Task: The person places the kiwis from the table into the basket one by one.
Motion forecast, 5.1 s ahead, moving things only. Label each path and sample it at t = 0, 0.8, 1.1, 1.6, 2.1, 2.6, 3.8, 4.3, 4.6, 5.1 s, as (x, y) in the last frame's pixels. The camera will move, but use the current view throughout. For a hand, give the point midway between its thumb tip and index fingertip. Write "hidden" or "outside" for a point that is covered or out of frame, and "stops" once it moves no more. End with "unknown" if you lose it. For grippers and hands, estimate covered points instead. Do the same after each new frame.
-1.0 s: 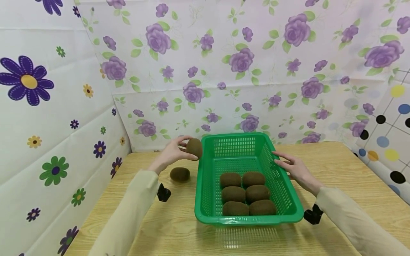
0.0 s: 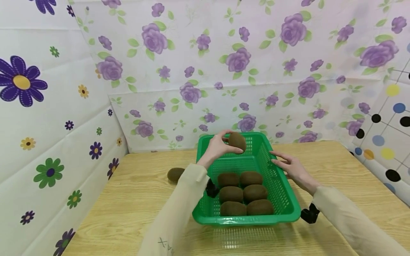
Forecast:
brown kiwi: (237, 143) (250, 150) (249, 154) (247, 159) (246, 162) (250, 164) stops
left hand: (235, 140) (248, 147) (247, 151) (244, 157) (243, 159) (243, 160) (217, 123) (191, 129) (177, 135) (172, 152)

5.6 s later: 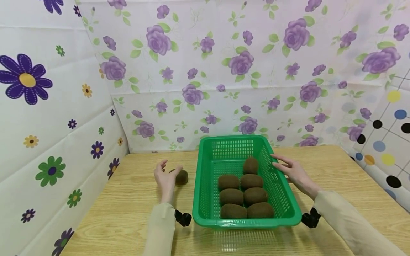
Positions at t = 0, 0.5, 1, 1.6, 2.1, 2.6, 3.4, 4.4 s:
brown kiwi: (179, 177) (178, 176) (178, 176) (175, 175) (175, 167) (178, 154) (211, 137) (233, 147)
left hand: (173, 162) (176, 168) (177, 171) (175, 170) (173, 163) (177, 150) (208, 134) (231, 144)

